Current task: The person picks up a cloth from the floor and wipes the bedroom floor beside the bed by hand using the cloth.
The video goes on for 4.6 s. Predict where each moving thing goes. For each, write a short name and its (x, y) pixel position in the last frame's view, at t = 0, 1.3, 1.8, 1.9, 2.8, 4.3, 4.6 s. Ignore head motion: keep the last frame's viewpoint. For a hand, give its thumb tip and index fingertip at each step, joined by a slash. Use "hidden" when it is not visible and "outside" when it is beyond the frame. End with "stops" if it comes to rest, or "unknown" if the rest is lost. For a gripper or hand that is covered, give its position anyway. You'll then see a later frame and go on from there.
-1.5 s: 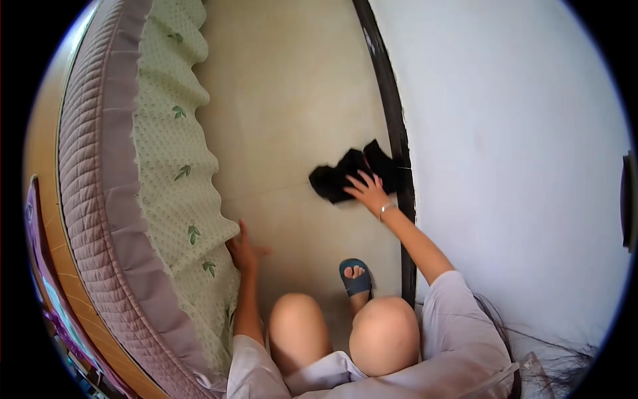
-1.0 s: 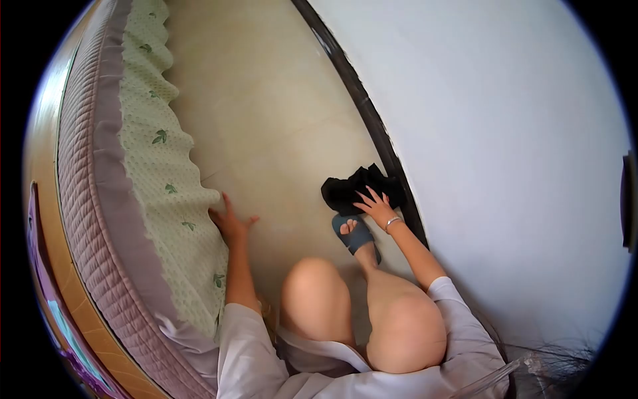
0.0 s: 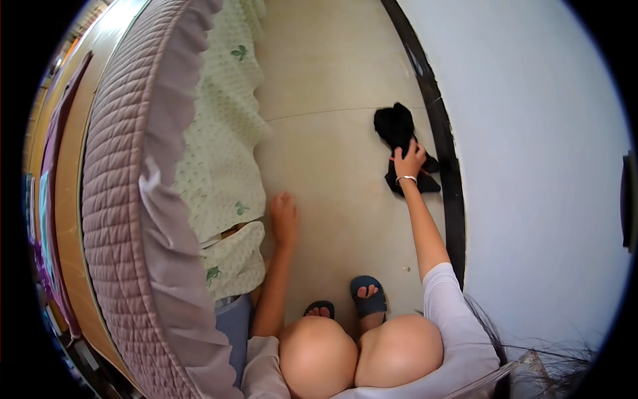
black cloth with red trim: (404, 148) (308, 202) (345, 228) (376, 187) (384, 229) (401, 291) (428, 283)
left hand: (294, 206)/(288, 194) (298, 293)/(298, 287) (297, 297)/(301, 288) (294, 294)/(298, 282) (334, 303)/(348, 288) (309, 308)/(303, 276) (308, 307)/(303, 276)
right hand: (399, 149)/(411, 138) (302, 219)/(285, 212) (359, 240)/(350, 229) (390, 195)/(379, 182) (398, 233)/(384, 227) (400, 296)/(400, 286) (424, 301)/(425, 282)

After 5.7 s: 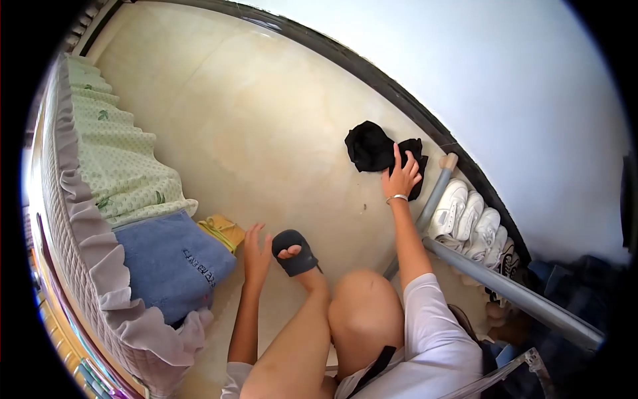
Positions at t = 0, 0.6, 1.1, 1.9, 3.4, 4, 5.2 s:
black cloth with red trim: (386, 155) (298, 148) (326, 209) (254, 316) (315, 260) (286, 253) (254, 316)
left hand: (268, 236)/(262, 225) (266, 238)/(264, 227) (266, 311)/(265, 298) (256, 348)/(258, 339) (237, 361)/(243, 354) (229, 385)/(234, 377) outside
right hand: (387, 169)/(397, 145) (294, 168)/(284, 152) (329, 227)/(315, 209) (261, 325)/(255, 321) (347, 259)/(337, 249) (281, 255)/(269, 244) (269, 308)/(252, 304)

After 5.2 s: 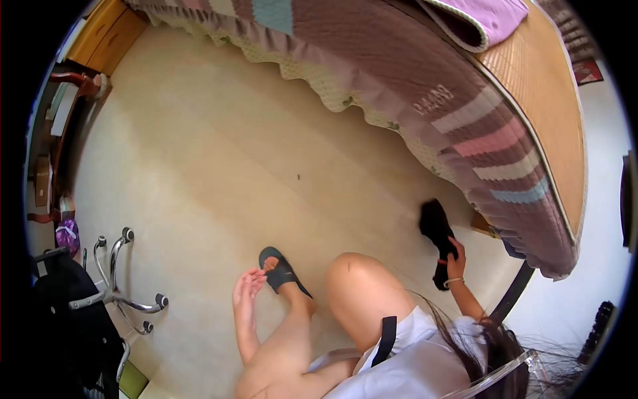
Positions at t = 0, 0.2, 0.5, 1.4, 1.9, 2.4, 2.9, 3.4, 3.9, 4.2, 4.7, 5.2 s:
black cloth with red trim: (439, 239) (439, 268) (365, 230) (234, 156) (234, 156) (234, 156) (230, 164) (197, 142) (177, 131) (262, 224) (155, 150) (226, 233)
left hand: (249, 276)/(257, 270) (265, 275)/(273, 271) (263, 287)/(270, 281) (228, 297)/(238, 285) (178, 247)/(203, 218) (215, 257)/(227, 239) (220, 286)/(208, 293) (178, 255)/(170, 262) (175, 254)/(167, 261) unknown
right hand: (446, 254)/(448, 238) (425, 267)/(442, 265) (345, 246)/(370, 224) (495, 395)/(463, 379) unknown

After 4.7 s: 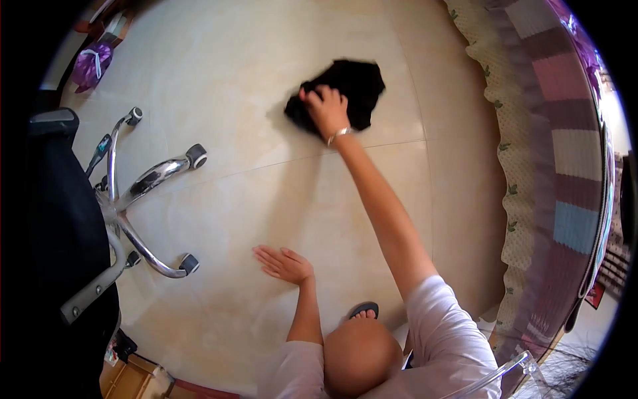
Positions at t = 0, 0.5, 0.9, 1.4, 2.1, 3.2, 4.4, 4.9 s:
black cloth with red trim: (337, 97) (360, 266) (293, 216) (387, 133) (323, 76) (394, 97) (273, 15) (465, 105)
left hand: (283, 248)/(261, 245) (281, 250)/(259, 247) (250, 273)/(228, 275) (309, 192)/(282, 186) (301, 128)/(274, 124) (309, 64)/(285, 57) (317, 135)/(279, 134) (330, 45)/(309, 32)
right hand: (311, 114)/(311, 101) (344, 300)/(335, 286) (276, 250)/(265, 234) (417, 149)/(428, 119) (310, 96)/(309, 74) (371, 91)/(393, 65) outside (459, 99)/(468, 84)

